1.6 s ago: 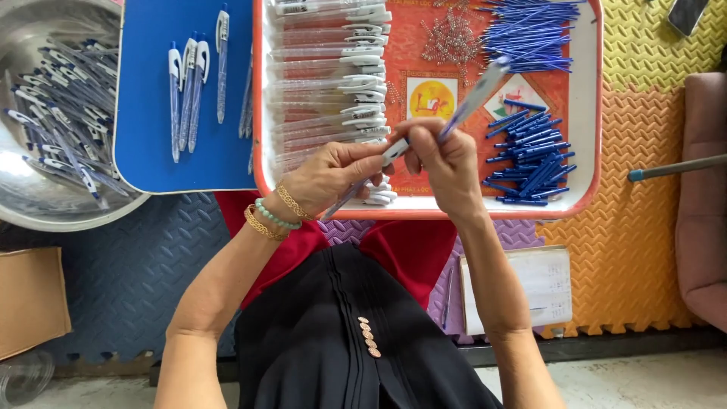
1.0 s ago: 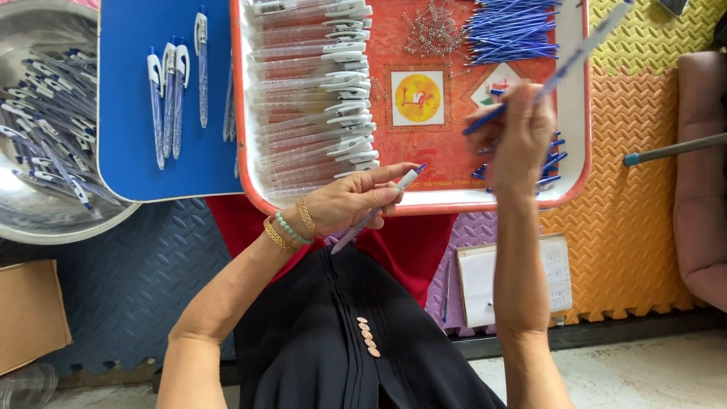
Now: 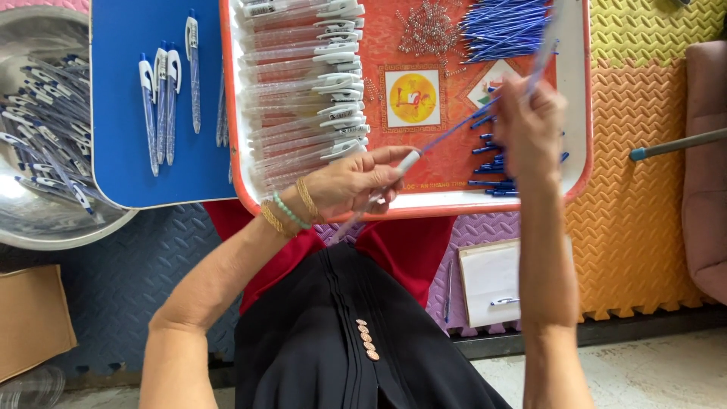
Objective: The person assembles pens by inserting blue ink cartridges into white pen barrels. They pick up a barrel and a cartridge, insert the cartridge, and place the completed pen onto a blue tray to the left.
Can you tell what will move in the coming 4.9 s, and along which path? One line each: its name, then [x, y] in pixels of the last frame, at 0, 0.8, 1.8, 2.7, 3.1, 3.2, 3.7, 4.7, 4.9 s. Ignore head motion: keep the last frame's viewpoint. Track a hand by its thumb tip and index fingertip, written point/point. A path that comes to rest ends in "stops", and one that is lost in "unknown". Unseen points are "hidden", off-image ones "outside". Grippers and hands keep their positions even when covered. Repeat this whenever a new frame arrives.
blue and white pen (tool): [548, 45] [605, 22] [623, 3] [377, 63] [391, 57] [420, 37] [430, 118] [407, 165] [384, 231]
clear pen with white clip: [375, 198] [360, 66] outside hidden hidden hidden hidden hidden hidden
clear pen with white clip: [149, 114] [149, 114] [149, 114] [151, 117] [152, 118] [153, 114] [245, 148] [303, 165] [310, 164]
blue ink cartridge: [457, 127] [526, 41] [522, 52] hidden hidden hidden hidden hidden hidden
dark blue pen plunger: hidden hidden hidden hidden hidden hidden [246, 76] [320, 97] [327, 94]
left hand: [400, 176]/[416, 155] [409, 38]/[397, 49] outside [215, 58]/[201, 24] [160, 108]/[149, 95] [155, 106]/[147, 97] [261, 149]/[262, 115] [322, 166]/[323, 132] [329, 161]/[333, 132]
right hand: [504, 78]/[496, 96] [579, 19]/[564, 43] [585, 21]/[572, 28] [383, 90]/[390, 84] [398, 79]/[406, 80] [414, 70]/[410, 83] [362, 132]/[371, 122] [319, 150]/[329, 153] [326, 170]/[329, 179]

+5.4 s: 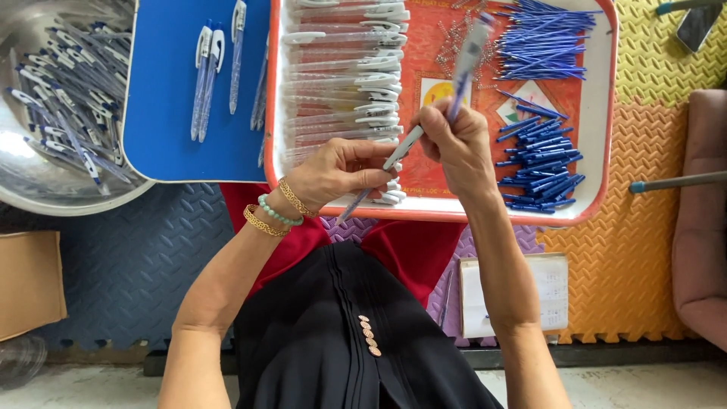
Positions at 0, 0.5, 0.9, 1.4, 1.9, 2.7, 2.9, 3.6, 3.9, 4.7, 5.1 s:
blue and white pen (tool): [466, 74] [617, 57] [625, 120] [504, 109] [606, 78] [611, 78] [613, 76] [621, 44] [616, 45] [500, 68] [513, 61]
clear pen with white clip: [381, 173] [383, 190] [408, 157] [402, 99] [397, 41] [390, 2] [435, 49] [422, 52] [380, 37] [363, 26] [360, 26]
dark blue pen plunger: [462, 95] [537, 106] hidden hidden hidden hidden hidden hidden hidden hidden hidden
blue ink cartridge: hidden hidden hidden [459, 121] [500, 90] [510, 90] [511, 88] [538, 56] [543, 53] hidden hidden
left hand: [394, 177]/[406, 146] [389, 192]/[412, 157] [407, 167]/[423, 150] [443, 106]/[428, 107] [412, 52]/[404, 55] [415, 46]/[405, 59] [423, 43]/[413, 48] [410, 70]/[429, 46] [363, 57]/[384, 32] [348, 47]/[360, 23] [349, 42]/[363, 22]
right hand: [426, 105]/[416, 121] [575, 78]/[562, 97] [572, 120]/[552, 135] [467, 114]/[450, 115] [540, 98]/[531, 97] [549, 94]/[539, 95] [552, 92]/[541, 99] [581, 51]/[567, 63] [584, 44]/[571, 57] [509, 90]/[515, 93] [526, 76]/[529, 68]

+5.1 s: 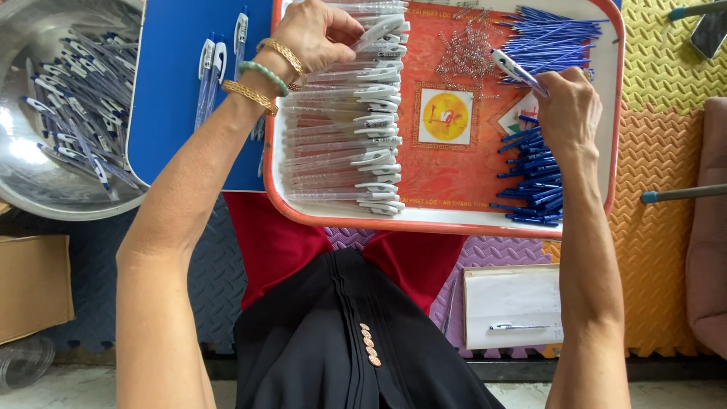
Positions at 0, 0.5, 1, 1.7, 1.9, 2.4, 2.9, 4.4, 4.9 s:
blue and white pen (tool): [520, 74] [597, 119] [555, 152] [480, 149] [482, 151] [505, 160] [491, 184] [631, 93] [555, 130]
clear pen with white clip: [204, 82] [204, 101] [186, 78] [375, 147] [382, 152] [391, 157] [396, 167] [412, 202] [474, 136]
dark blue pen plunger: hidden hidden [199, 18] [411, 86] [419, 93] [425, 101] [432, 108] [547, 124] hidden
left hand: [354, 56]/[368, 37] [222, 50]/[216, 36] [196, 75]/[198, 62] [372, 139]/[389, 124] [379, 143]/[397, 126] [387, 153]/[400, 128] [394, 155]/[413, 136] [431, 193]/[450, 175] [450, 129]/[454, 127]
right hand: [533, 88]/[536, 81] [553, 121]/[522, 132] [507, 145]/[485, 158] [417, 137]/[424, 133] [418, 138]/[425, 135] [413, 143]/[423, 141] [419, 153]/[429, 155] [592, 109]/[573, 131] [518, 132]/[480, 129]

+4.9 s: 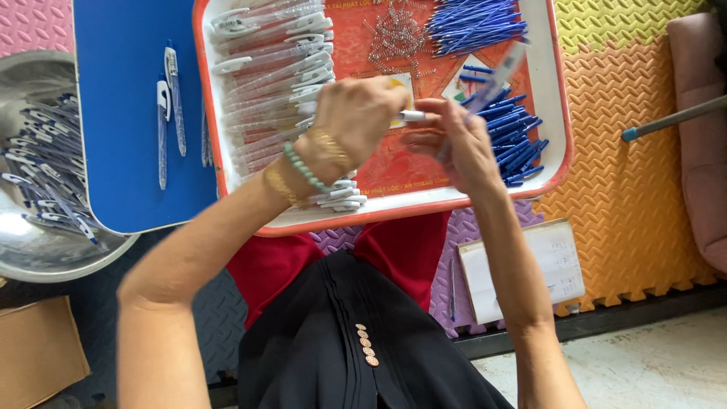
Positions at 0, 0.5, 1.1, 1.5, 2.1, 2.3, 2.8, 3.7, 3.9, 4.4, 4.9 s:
blue and white pen (tool): [486, 91] [517, 39] [472, 61] [505, 80] [484, 139] [441, 158] [401, 183] [393, 254] [397, 240] [405, 117] [503, 104]
clear pen with white clip: [403, 115] [332, 72] hidden hidden hidden hidden hidden hidden hidden hidden hidden
clear pen with white clip: [162, 132] [162, 132] [162, 132] [172, 133] [163, 128] [211, 146] [303, 188] [316, 198] [320, 203] [346, 228] [348, 236]
dark blue pen plunger: hidden hidden hidden hidden [151, 61] [201, 80] [314, 121] [329, 135] [337, 140] [378, 180] hidden
left hand: [389, 113]/[392, 110] [329, 69]/[335, 73] [184, 86]/[178, 67] [183, 128]/[168, 120] [172, 128]/[172, 106] [229, 156]/[233, 130] [311, 192]/[320, 157] [329, 201]/[331, 164] [330, 203]/[334, 170] [355, 233]/[363, 193] [358, 232]/[369, 190]
right hand: [450, 102]/[417, 107] [464, 72]/[461, 86] [489, 67]/[475, 52] [491, 80]/[494, 83] [424, 126]/[423, 129] [381, 155]/[383, 143] [330, 175]/[340, 170] [330, 201]/[333, 202] [338, 203]/[337, 209] [379, 154]/[378, 173] [496, 118]/[496, 119]

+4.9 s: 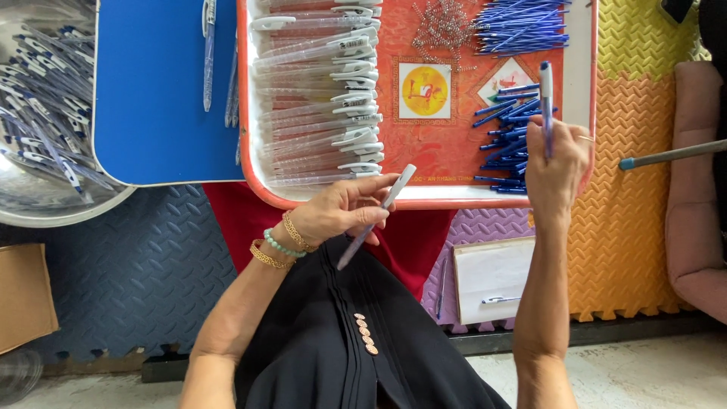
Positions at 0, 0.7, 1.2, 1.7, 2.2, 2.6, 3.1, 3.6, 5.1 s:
blue and white pen (tool): [546, 108] [494, 109] [609, 44] [610, 35] [592, 25] [589, 17] [590, 27] [539, 8] [631, 79]
clear pen with white clip: [376, 217] [412, 110] [345, 91] [354, 57] [363, 22] [299, 38] [318, 49] [327, 44] hidden
blue ink cartridge: hidden [456, 124] [526, 58] [539, 41] [527, 42] [520, 47] [521, 62] stops
left hand: [386, 214]/[400, 173] [389, 92]/[389, 103] [347, 92]/[357, 81] [416, 16]/[405, 31] [353, 26]/[367, 16] [297, 46]/[304, 28] [311, 59]/[320, 43] [324, 73]/[331, 45] outside
right hand: [536, 121]/[535, 122] [455, 119]/[444, 126] [550, 65]/[543, 74] [563, 49]/[556, 59] [556, 42]/[549, 49] [557, 34]/[550, 37] [564, 50]/[554, 48] [536, 29]/[541, 35] [595, 92]/[557, 112]

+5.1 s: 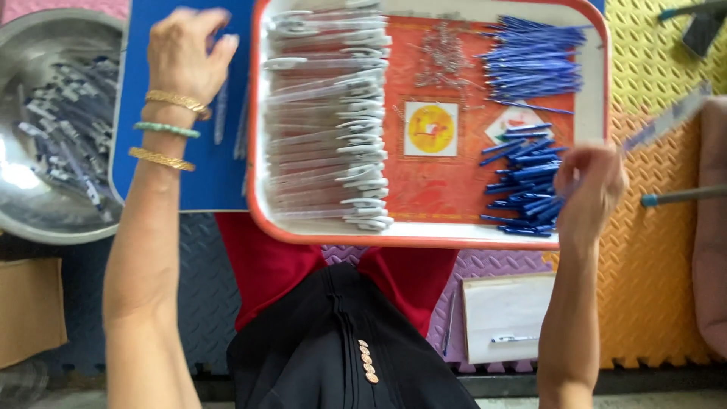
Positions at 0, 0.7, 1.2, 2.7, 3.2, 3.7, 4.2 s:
blue and white pen (tool): [647, 134] [503, 186] [491, 112] [483, 207] [553, 195] [587, 121] [630, 143]
clear pen with white clip: [220, 91] [310, 128] [362, 179] [387, 203] [402, 211] [416, 238] [434, 225]
dark blue pen plunger: hidden [316, 50] [368, 111] [409, 144] [441, 155] [511, 161] [540, 171]
blue ink cartridge: hidden hidden hidden hidden hidden [475, 184] [500, 190]
left hand: [241, 42]/[236, 28] [311, 136]/[319, 122] [365, 179]/[372, 158] [394, 213]/[399, 175] [404, 222]/[417, 182] [416, 244]/[443, 200] [453, 233]/[474, 197]
right hand: [609, 144]/[570, 161] [478, 161]/[453, 178] [470, 111]/[436, 125] [406, 188]/[419, 192] [480, 171]/[461, 160] [551, 128]/[536, 145] [597, 144]/[575, 151]

